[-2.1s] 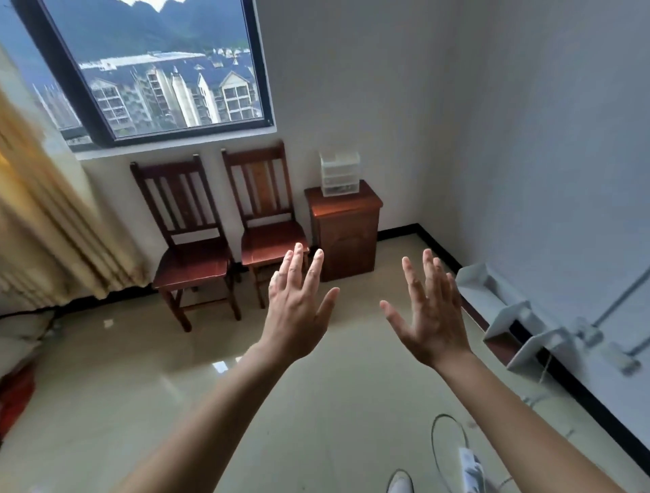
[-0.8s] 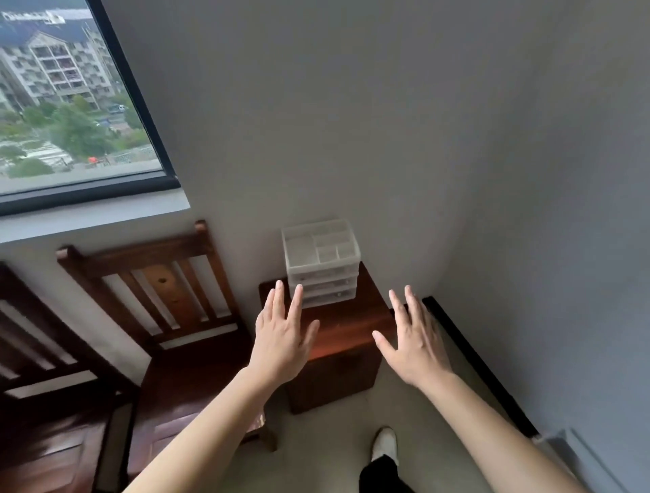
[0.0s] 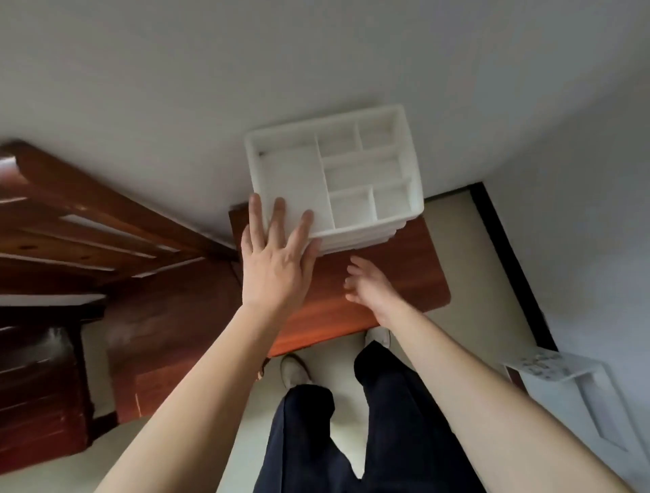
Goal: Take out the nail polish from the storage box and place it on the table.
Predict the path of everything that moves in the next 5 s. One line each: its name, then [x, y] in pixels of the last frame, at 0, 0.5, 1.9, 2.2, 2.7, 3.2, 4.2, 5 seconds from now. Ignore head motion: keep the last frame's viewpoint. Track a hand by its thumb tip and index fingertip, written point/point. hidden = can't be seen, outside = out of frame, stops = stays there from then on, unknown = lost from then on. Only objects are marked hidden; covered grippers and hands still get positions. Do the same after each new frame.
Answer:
clear plastic drawer: [353, 245] [354, 245] [345, 280] [345, 280] [345, 280] [345, 280] [345, 266] [362, 256]
beige bottle with black cap: hidden hidden [310, 294] [310, 294] [315, 296] [325, 287] [319, 310] [232, 311]
pink bottle: hidden hidden [313, 277] [313, 277] [320, 284] hidden hidden [234, 300]
white bottle with black ends: hidden hidden hidden hidden hidden hidden [377, 285] [299, 261]
white bottle with black ends: hidden hidden [329, 280] [331, 278] [348, 272] [361, 286] [378, 298] [310, 278]
left hand: [316, 242]/[307, 214] [312, 233]/[303, 211] [291, 285]/[260, 257] [295, 304]/[298, 288] [300, 287]/[307, 272] [312, 291]/[317, 272] [311, 313]/[309, 304] [231, 302]/[218, 306]
right hand: [349, 286]/[351, 260] [335, 265]/[341, 246] [338, 282]/[342, 266] [332, 273]/[331, 255] [349, 280]/[341, 259] [372, 285]/[359, 277] [373, 299]/[377, 286] [308, 282]/[292, 260]

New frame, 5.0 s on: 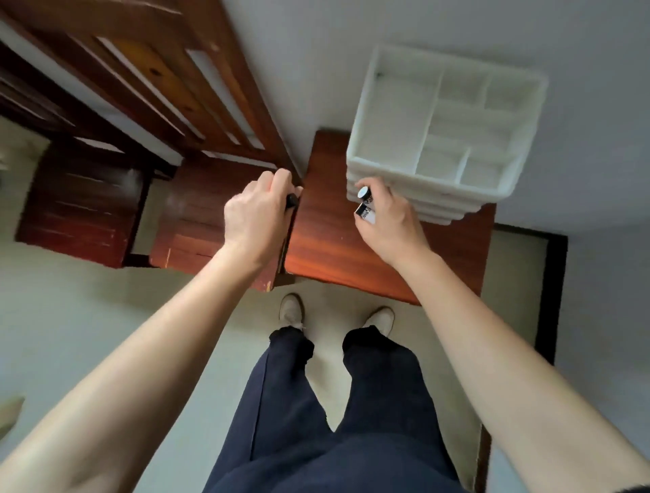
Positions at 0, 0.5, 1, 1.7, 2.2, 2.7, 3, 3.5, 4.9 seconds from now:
beige bottle with black cap: [290, 201] outside hidden hidden hidden outside outside outside outside
pink bottle: [298, 191] outside hidden hidden hidden hidden hidden outside outside
white bottle with black ends: [364, 193] outside outside hidden outside outside outside outside outside
white bottle with black ends: [366, 212] outside outside hidden outside outside outside outside outside
left hand: [294, 193]/[281, 191] outside unknown
right hand: [362, 215]/[359, 189] outside outside unknown

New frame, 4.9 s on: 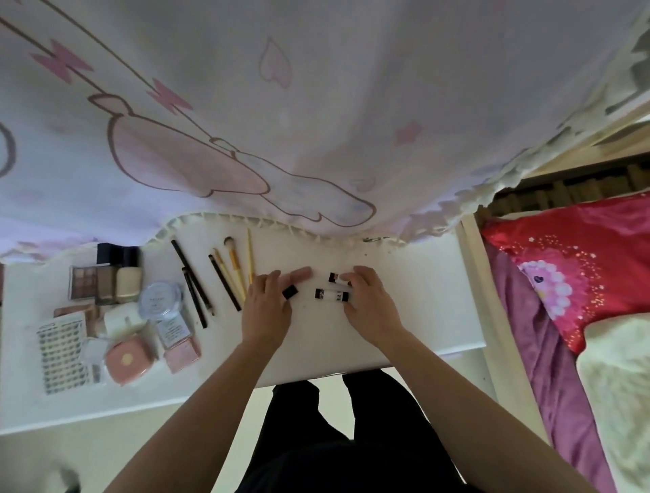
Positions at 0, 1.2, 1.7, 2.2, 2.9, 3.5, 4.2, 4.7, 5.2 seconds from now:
beige bottle with black cap: [287, 293] [265, 319] [270, 326] [299, 332] [277, 324] [278, 335] [270, 298] [334, 313] [386, 287]
white bottle with black ends: [340, 278] hidden hidden [313, 293] stops
white bottle with black ends: [332, 295] hidden [304, 301] stops
black cap with applicator: hidden hidden hidden hidden hidden hidden [353, 305] [417, 319] [433, 286]
left hand: [284, 304]/[285, 271] [257, 284]/[262, 308] [264, 277]/[276, 302] [289, 288]/[288, 314] [266, 279]/[260, 317] [269, 285]/[259, 323] [267, 273]/[272, 298] [331, 302]/[333, 298] [388, 289]/[381, 283]
right hand: [349, 303]/[343, 277] [294, 285]/[284, 278] [312, 287]/[295, 281] [333, 300]/[310, 291] [300, 300]/[305, 294] [303, 310]/[299, 308] [360, 293]/[359, 282] [403, 317]/[404, 307] [418, 287]/[425, 282]

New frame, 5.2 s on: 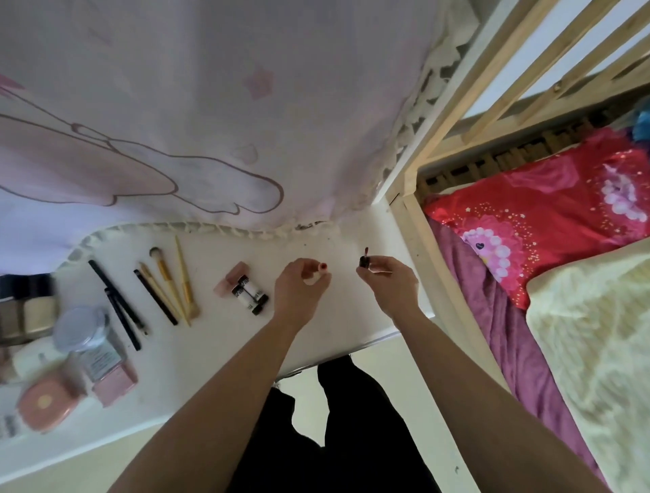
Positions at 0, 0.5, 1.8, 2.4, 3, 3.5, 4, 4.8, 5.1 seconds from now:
beige bottle with black cap: [319, 270] [328, 246] stops
white bottle with black ends: [254, 291] [254, 291] [260, 288] [219, 304] [201, 307] [197, 306] [208, 304] [279, 281] [325, 281]
black cap with applicator: [365, 261] [348, 239] stops
black cap with applicator: hidden hidden hidden hidden hidden hidden hidden [365, 282] [378, 270]
left hand: [328, 274]/[321, 270] [334, 251]/[329, 244] [206, 333]/[213, 321] [200, 271]/[201, 302] [180, 269]/[178, 303] [184, 263]/[181, 296] [198, 263]/[198, 297] [287, 292]/[289, 290] [332, 286]/[326, 281]
right hand: [359, 268]/[365, 262] [346, 242]/[347, 237] [266, 298]/[273, 295] [248, 273]/[237, 299] [223, 278]/[227, 295] [225, 282]/[216, 293] [237, 299]/[235, 289] [365, 289]/[362, 278] [370, 280]/[374, 271]

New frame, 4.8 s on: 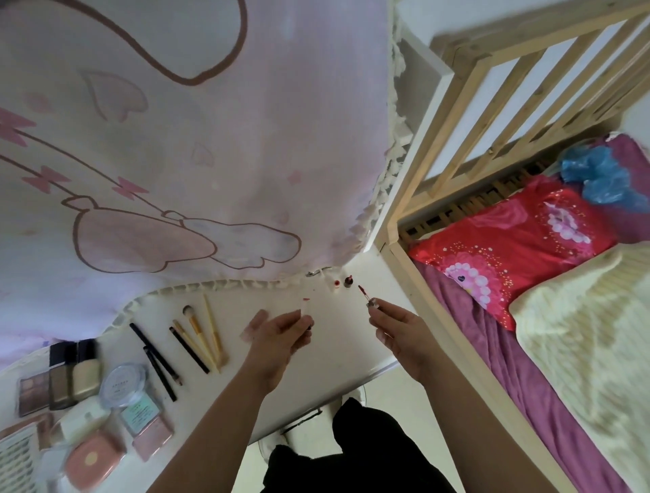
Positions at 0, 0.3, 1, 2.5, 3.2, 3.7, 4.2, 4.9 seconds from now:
white bottle with black ends: [305, 309] [336, 313] [343, 297] stops
white bottle with black ends: [266, 347] [266, 347] [266, 347] [245, 332] [275, 323] [265, 310] [253, 312] [266, 298]
black cap with applicator: [370, 300] [377, 299] [354, 291] stops
left hand: [309, 321]/[310, 321] [343, 317]/[337, 314] [349, 299]/[341, 295] [223, 318]/[236, 327] [255, 301]/[252, 326] [241, 294]/[243, 317] [233, 292]/[237, 313] [252, 294]/[270, 300]
right hand: [370, 312]/[366, 304] [372, 309]/[375, 302] [352, 294]/[354, 291] [258, 331]/[254, 332] [290, 288]/[273, 300] [283, 287]/[279, 311] [268, 303]/[270, 290] [352, 296]/[342, 285]

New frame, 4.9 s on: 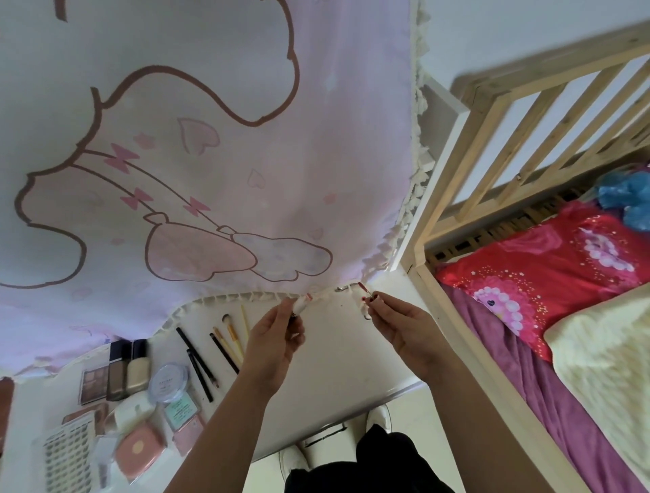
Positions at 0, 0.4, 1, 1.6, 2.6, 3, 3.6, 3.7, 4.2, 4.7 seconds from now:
pink bottle: [289, 331] [289, 331] [289, 331] [289, 331] [290, 349] [283, 344] [289, 327] [293, 329] [301, 321] [306, 318]
white bottle with black ends: [301, 304] [351, 317] [375, 334] [377, 324] stops
black cap with applicator: [371, 295] [407, 311] [399, 321] [391, 313] [385, 318] stops
left hand: [288, 300]/[303, 307] [349, 327]/[356, 324] [379, 341]/[373, 335] [377, 336]/[366, 325] [288, 350]/[281, 360] [274, 344]/[279, 336] [275, 304]/[280, 330] [279, 303]/[276, 333] [282, 303]/[311, 319] [288, 295]/[307, 317]
right hand: [378, 306]/[369, 297] [401, 324]/[399, 317] [393, 333]/[396, 324] [386, 327]/[385, 316] [325, 348]/[326, 351] [304, 337]/[281, 347] [309, 314]/[303, 324] [311, 315]/[300, 320] [316, 298]/[313, 305] [319, 296]/[299, 317]

